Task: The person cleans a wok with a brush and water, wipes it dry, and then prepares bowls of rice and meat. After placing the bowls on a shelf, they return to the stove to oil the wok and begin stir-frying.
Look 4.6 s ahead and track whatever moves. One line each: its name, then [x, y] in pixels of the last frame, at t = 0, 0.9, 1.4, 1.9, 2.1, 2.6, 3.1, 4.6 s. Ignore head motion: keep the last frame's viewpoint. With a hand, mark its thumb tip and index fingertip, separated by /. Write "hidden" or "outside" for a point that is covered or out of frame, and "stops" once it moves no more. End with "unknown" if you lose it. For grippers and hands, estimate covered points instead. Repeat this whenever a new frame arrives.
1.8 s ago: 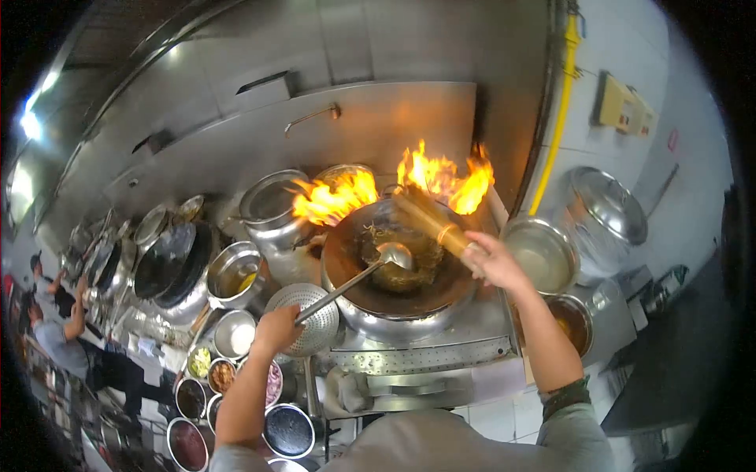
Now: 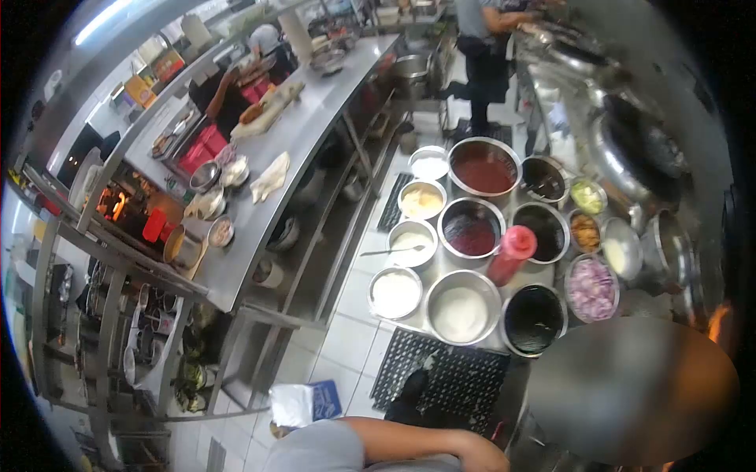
black wok: [642, 447] [642, 447] [642, 447] [642, 447] [644, 447] [645, 457] [652, 458] [652, 458]
bamboo wok brush: hidden [643, 462] hidden hidden [660, 454] hidden hidden hidden
gray cloth: [558, 400] [558, 400] [558, 400] [558, 400] [558, 400] [558, 400] [558, 400] [594, 456]

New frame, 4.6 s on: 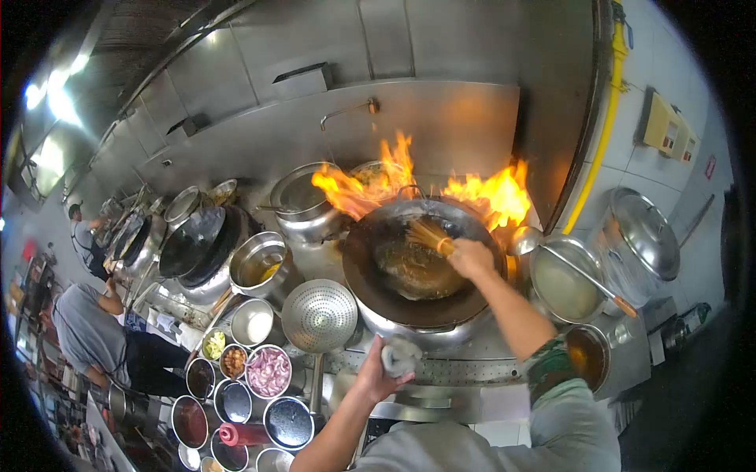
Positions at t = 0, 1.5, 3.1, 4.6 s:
black wok: [423, 262] [405, 265] [357, 212] [427, 263]
bamboo wok brush: [433, 240] [537, 306] [501, 363] [501, 363]
long steel ladle with wooden grip: [572, 267] [572, 267] [572, 267] [311, 198]
gray cloth: [400, 356] [383, 349] [327, 269] [329, 417]
left hand: [380, 334]/[401, 339] [379, 333]/[393, 330] [315, 251]/[328, 250] [317, 420]/[321, 406]
right hand: [450, 262]/[451, 249] [562, 349]/[554, 334] [548, 368]/[564, 347] [313, 201]/[314, 201]

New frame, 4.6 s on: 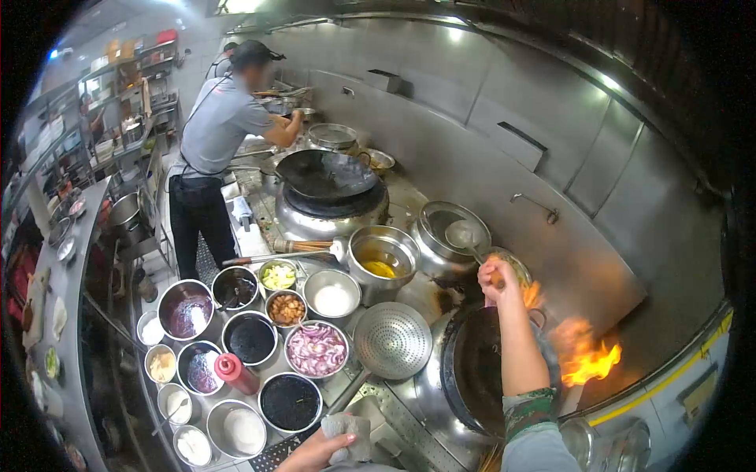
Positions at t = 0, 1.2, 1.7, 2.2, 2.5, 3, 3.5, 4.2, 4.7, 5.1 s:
bamboo wok brush: outside outside outside [554, 454] [495, 385] [512, 350] [516, 375] [507, 384] [528, 374] [527, 392]
long steel ladle with wooden grip: [475, 251] [590, 453] [601, 429] stops
gray cloth: [347, 434] [365, 416] [377, 413] [369, 420] stops
left hand: [351, 437]/[353, 423] [387, 431]/[369, 404] [394, 432]/[378, 397] [371, 446]/[366, 414] [348, 451]/[345, 420] [299, 439]/[295, 412] [316, 450]/[316, 427] [306, 457]/[301, 439] outside/[476, 458] [497, 444]/[490, 436]
right hand: [488, 262]/[489, 263] outside outside outside [511, 405]/[515, 402] [522, 381]/[527, 372] [533, 386]/[535, 379] [535, 408]/[535, 397] [545, 395]/[548, 380] [554, 408]/[554, 395]

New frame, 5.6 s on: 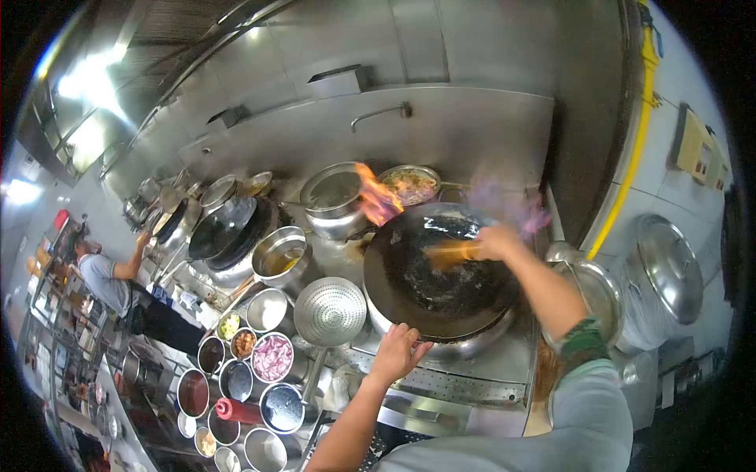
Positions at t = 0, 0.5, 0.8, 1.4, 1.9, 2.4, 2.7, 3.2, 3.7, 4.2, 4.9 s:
black wok: [442, 271] [437, 269] [435, 272] [430, 271] [428, 276] [417, 271] [394, 249] [347, 222] [413, 287] [411, 295] [411, 295]
bamboo wok brush: [456, 251] [455, 244] [440, 312] [486, 268] [508, 245] [492, 361] [444, 404] [420, 404] [371, 463] hidden hidden
left hand: [427, 345]/[415, 342] [428, 347]/[416, 343] [425, 348]/[414, 343] [422, 355]/[414, 338] [430, 352]/[421, 342] [405, 346]/[395, 336] [392, 302]/[377, 302] [330, 264]/[331, 278] [427, 366]/[418, 355] [396, 440]/[378, 409] outside
right hand: [475, 259]/[473, 249] [477, 269]/[480, 253] [485, 308]/[485, 295] [509, 221]/[510, 215] [512, 232]/[516, 228] [552, 386]/[556, 370] [494, 432]/[505, 421] [478, 420]/[494, 406] [398, 441]/[397, 422] [403, 466]/[393, 454] outside

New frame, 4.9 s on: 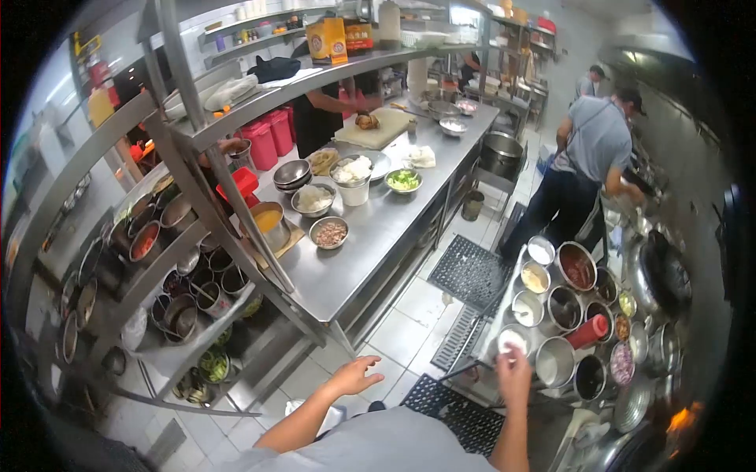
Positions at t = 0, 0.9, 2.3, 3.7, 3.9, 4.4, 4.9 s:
steel bowl of white rice: [351, 170] [351, 170] [359, 169] [488, 245] [483, 243] [491, 243] [497, 246]
small metal spoon: [520, 313] hidden [550, 259] [548, 260] [548, 260] [553, 246] [541, 283]
left hand: [385, 378]/[381, 360] [388, 263]/[383, 258] [340, 180]/[337, 181] [465, 242]/[461, 242] [461, 241]/[457, 242] [472, 242]/[469, 241] [474, 242]/[470, 242]
right hand: [501, 360]/[506, 348] [511, 320]/[513, 303] [561, 255]/[561, 258] [560, 262]/[558, 265] [560, 264]/[557, 265] [573, 257]/[570, 256] [553, 282]/[553, 285]

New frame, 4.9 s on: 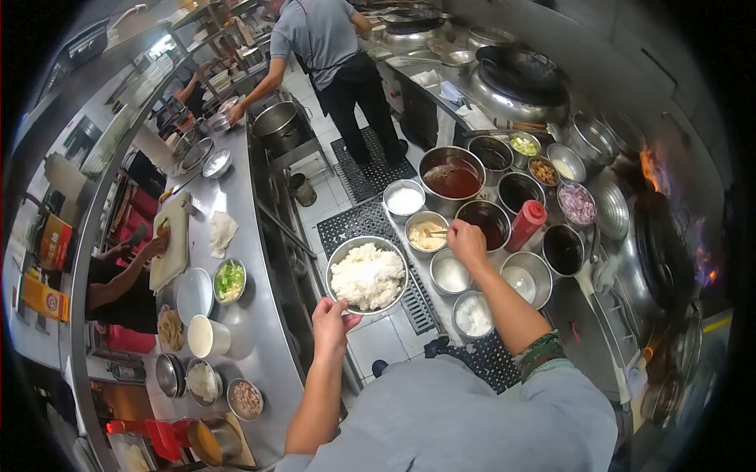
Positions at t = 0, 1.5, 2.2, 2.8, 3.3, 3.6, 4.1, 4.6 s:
steel bowl of white rice: [367, 275] [371, 292] [390, 296] [410, 314] [411, 328] [414, 338] [452, 402] [501, 358]
small metal spoon: [438, 232] [446, 234] [460, 282] [473, 274] [466, 282] [453, 294] [474, 274] [474, 274]
left hand: [344, 299]/[340, 304] [347, 314]/[345, 317] [365, 317]/[361, 321] [386, 336]/[383, 340] [390, 352]/[388, 356] [397, 364]/[394, 368] [420, 421]/[417, 426] [486, 371]/[474, 371]
right hand: [452, 229]/[453, 229] [467, 234]/[464, 236] [481, 292]/[481, 289] [502, 282]/[500, 280] [502, 287]/[497, 287] [511, 296]/[506, 292] [481, 351]/[480, 348] [524, 336]/[515, 341]

